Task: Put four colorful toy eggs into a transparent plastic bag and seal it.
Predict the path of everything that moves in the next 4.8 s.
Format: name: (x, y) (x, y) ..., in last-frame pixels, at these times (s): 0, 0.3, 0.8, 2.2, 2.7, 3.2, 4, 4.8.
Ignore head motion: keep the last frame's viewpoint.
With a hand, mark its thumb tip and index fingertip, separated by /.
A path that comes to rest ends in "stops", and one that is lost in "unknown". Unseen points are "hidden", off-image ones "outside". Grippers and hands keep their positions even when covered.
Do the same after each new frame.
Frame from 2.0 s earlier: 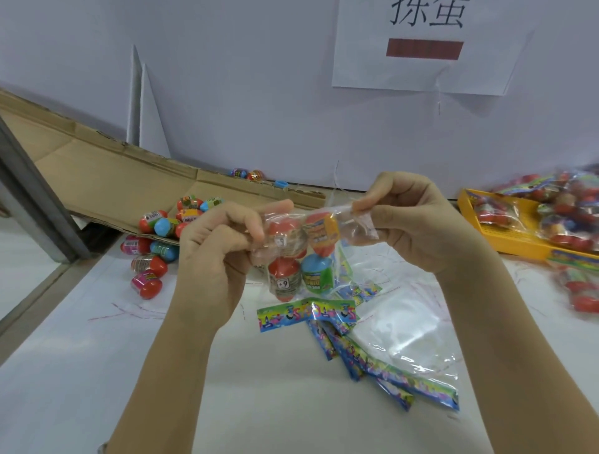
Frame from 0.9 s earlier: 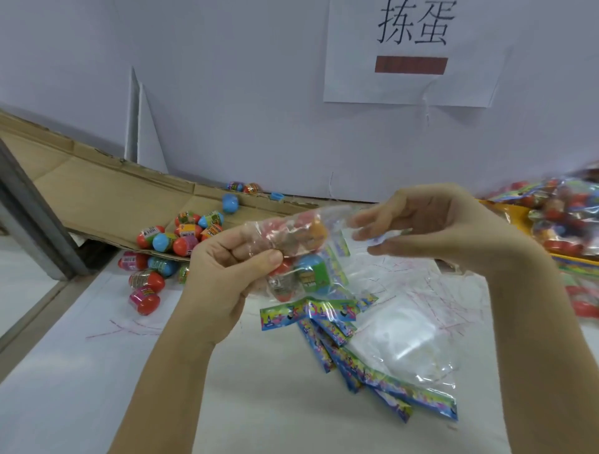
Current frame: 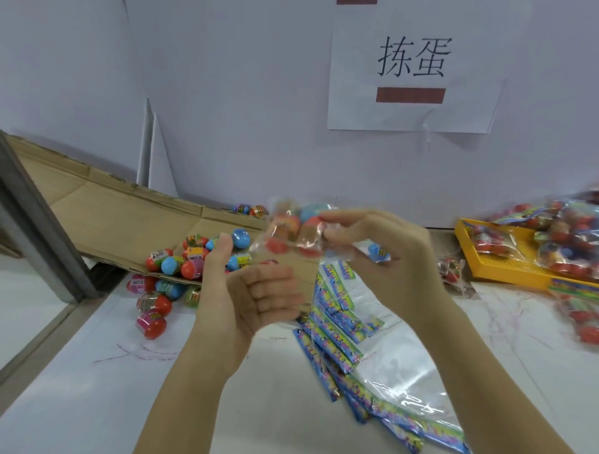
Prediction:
clear bag prefilled with four toy eggs: (298, 230) (256, 226) (271, 235) hidden outside hidden hidden hidden
clear plastic bag with colorful header: (412, 379) (412, 379) (412, 379) (412, 379) (412, 379) (412, 379) (350, 341) (354, 313)
left hand: (234, 237)/(297, 272) (243, 244)/(264, 242) (244, 246)/(263, 243) unknown
right hand: (326, 242)/(321, 235) (309, 284)/(308, 217) (307, 260)/(297, 254) unknown

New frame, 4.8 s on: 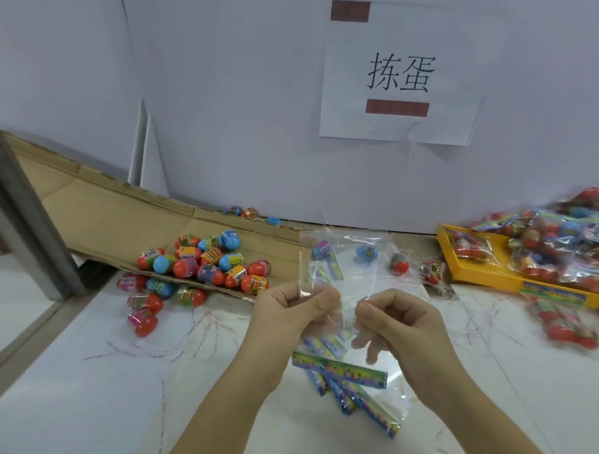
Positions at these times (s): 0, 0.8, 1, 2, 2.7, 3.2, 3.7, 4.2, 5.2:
clear plastic bag with colorful header: (343, 309) (264, 263) (271, 261) (303, 286) (310, 300) (310, 293) (286, 278) (280, 267) (299, 235)
red toy egg with orange label: (255, 285) hidden hidden (312, 242) (307, 256) (286, 276) (277, 282) (275, 277) (284, 267)
left hand: (340, 294)/(338, 287) (251, 248)/(252, 238) (258, 254)/(253, 237) (305, 266)/(298, 242) (326, 282)/(311, 251) (317, 277)/(314, 255) (273, 257)/(286, 256) (272, 252)/(291, 251) (279, 247)/(298, 250)
right hand: (359, 316)/(357, 314) (277, 299)/(256, 272) (270, 297)/(270, 297) (322, 235)/(317, 228) (296, 250)/(301, 240) (297, 258)/(270, 262) (283, 292)/(278, 264) (290, 293)/(285, 272) (294, 255)/(302, 252)

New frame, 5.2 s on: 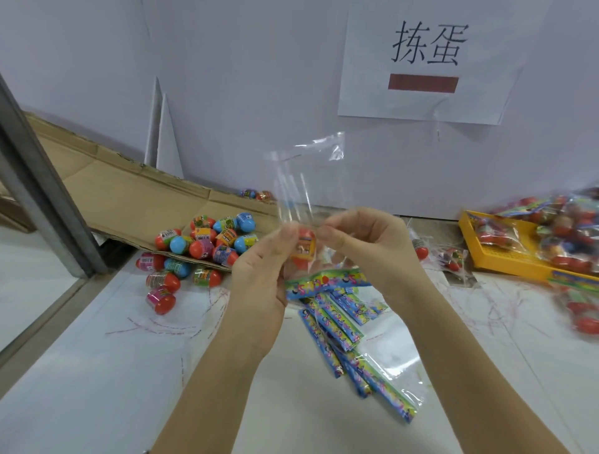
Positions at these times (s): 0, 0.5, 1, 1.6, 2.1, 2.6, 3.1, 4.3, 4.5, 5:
clear plastic bag with colorful header: (316, 217) (314, 232) (275, 213) (255, 217) (320, 235) (317, 241) (325, 242) (334, 241) (332, 246) (321, 231)
red toy egg with orange label: (302, 248) (301, 253) (256, 235) (242, 229) (298, 254) (303, 255) (304, 260) (310, 263) (311, 262) (306, 250)
red toy egg with pink label: hidden hidden hidden (351, 249) (357, 177) (344, 202) (327, 239) (324, 235) (331, 237) (336, 239)
left hand: (299, 227)/(318, 231) (307, 238)/(310, 233) (280, 244)/(279, 231) (258, 232)/(252, 211) (317, 260)/(314, 228) (324, 266)/(318, 227) (334, 260)/(331, 238) (326, 265)/(312, 232) (327, 262)/(314, 232) (317, 241)/(323, 231)
right hand: (313, 236)/(321, 233) (312, 249)/(310, 239) (323, 210)/(306, 210) (342, 261)/(330, 244) (344, 192)/(350, 150) (341, 208)/(334, 198) (337, 187)/(337, 199) (325, 243)/(324, 228) (329, 239)/(325, 233) (318, 238)/(315, 226)

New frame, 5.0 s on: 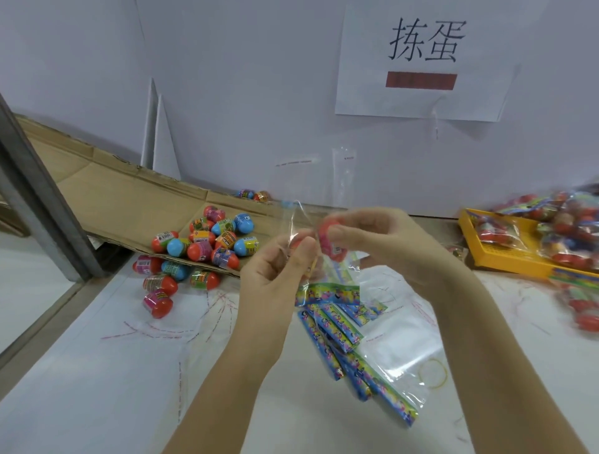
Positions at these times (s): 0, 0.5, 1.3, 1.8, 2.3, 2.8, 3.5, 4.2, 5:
clear plastic bag with colorful header: (318, 232) (314, 218) (312, 227) (267, 218) (210, 209) (297, 233) (313, 246) (310, 249) (305, 250)
red toy egg with orange label: (303, 251) (299, 242) (301, 251) (251, 245) (200, 238) (274, 257) (292, 266) (296, 263) (292, 273)
red toy egg with pink label: (333, 240) (333, 239) (329, 247) (283, 242) (230, 230) (299, 255) (321, 264) stops
red toy egg with orange label: hidden hidden hidden hidden hidden (358, 155) (334, 184) (308, 234) (291, 239)
left hand: (314, 242)/(320, 232) (299, 243)/(310, 234) (313, 247)/(311, 232) (286, 240)/(281, 227) (232, 229)/(223, 211) (313, 264)/(303, 224) (330, 265)/(326, 230) (328, 253)/(324, 238) (310, 244)/(313, 227)
right hand: (315, 239)/(312, 227) (331, 218)/(324, 215) (330, 236)/(324, 230) (300, 220)/(290, 207) (258, 263)/(259, 254) (371, 139)/(357, 118) (340, 183)/(339, 164) (320, 238)/(315, 228) (316, 181)/(285, 216)

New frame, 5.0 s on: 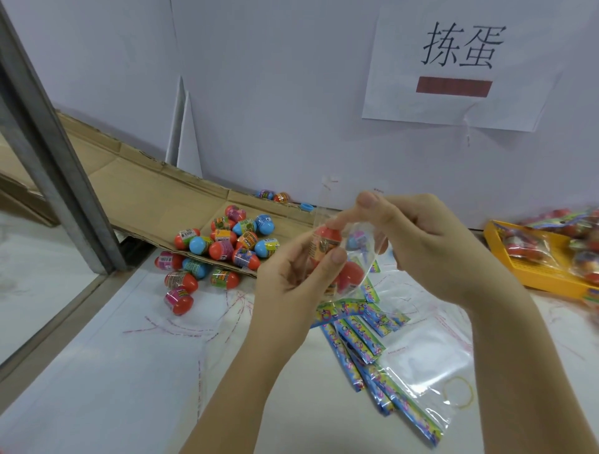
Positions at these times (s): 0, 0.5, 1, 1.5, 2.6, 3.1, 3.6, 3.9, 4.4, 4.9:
clear plastic bag with colorful header: (339, 257) (248, 229) (273, 239) (321, 250) (320, 248) (276, 245) (274, 247) (303, 258) (323, 260) (319, 261)
red toy egg with orange label: (321, 279) (248, 251) (266, 259) (307, 275) (310, 276) (273, 268) (276, 273) (300, 286) (317, 283) (304, 286)
red toy egg with pink label: (349, 275) (273, 237) (290, 248) (329, 270) (334, 268) (299, 253) (298, 260) (323, 277) (340, 276) (335, 279)
red toy egg with orange label: (325, 245) (226, 215) (251, 219) (305, 237) (301, 231) (247, 227) (249, 237) (281, 247) (303, 243) (298, 247)
blue toy egg with yellow-green label: (267, 247) (301, 218) (340, 184) (357, 180) (333, 229) (274, 214) (273, 223) (309, 237) (336, 238) (330, 238)
left hand: (343, 251)/(344, 233) (230, 214)/(250, 213) (265, 221)/(271, 218) (324, 247)/(323, 226) (316, 239)/(317, 216) (282, 232)/(279, 219) (288, 235)/(272, 213) (320, 244)/(307, 215) (317, 236)/(325, 225) (286, 234)/(297, 223)
right hand: (359, 187)/(321, 221) (295, 240)/(283, 217) (343, 188)/(347, 167) (347, 197)/(365, 166) (343, 247)/(335, 206) (311, 197)/(300, 196) (304, 200)/(297, 189) (325, 242)/(334, 235) (346, 218)/(347, 225) (338, 219)/(339, 227)

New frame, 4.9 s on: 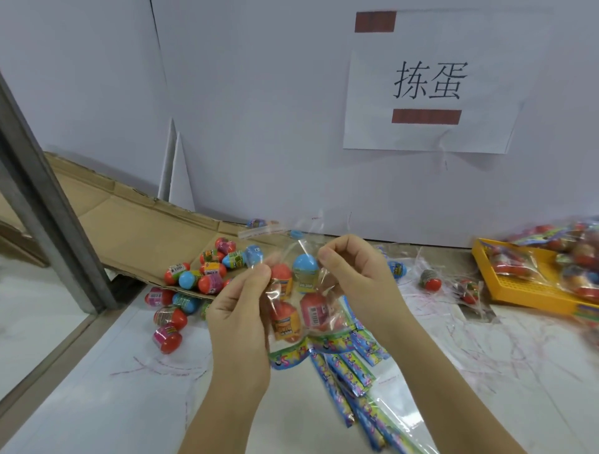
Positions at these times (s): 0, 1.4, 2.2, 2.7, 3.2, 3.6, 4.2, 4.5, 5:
clear plastic bag with colorful header: (299, 295) (311, 334) (275, 317) (302, 318) (308, 304) (306, 300) (309, 316) (318, 321) (328, 326)
red toy egg with orange label: (285, 321) hidden (262, 339) (284, 344) (294, 326) (289, 322) (292, 333) (302, 339) (312, 342)
red toy egg with pink label: (315, 313) (319, 353) (290, 334) (317, 339) (326, 321) (323, 316) (325, 333) (337, 337) (347, 335)
red toy egg with orange label: (279, 282) hidden (262, 299) (285, 300) (287, 282) (281, 279) (291, 288) (298, 292) (303, 295)
blue toy egg with yellow-green label: (306, 273) hidden (285, 297) (313, 296) (317, 281) (311, 278) (320, 293) (329, 295) (334, 292)
left hand: (266, 270)/(276, 258) (305, 290)/(296, 256) (244, 266)/(246, 246) (265, 267)/(267, 243) (270, 269)/(281, 257) (259, 266)/(271, 252) (273, 271)/(282, 250) (284, 279)/(290, 254) (278, 280)/(283, 281)
right hand: (317, 252)/(318, 260) (313, 250)/(312, 264) (392, 281)/(391, 288) (377, 252)/(369, 234) (325, 252)/(320, 243) (335, 264)/(331, 257) (341, 274)/(340, 270) (345, 280)/(351, 270) (352, 271)/(350, 261)

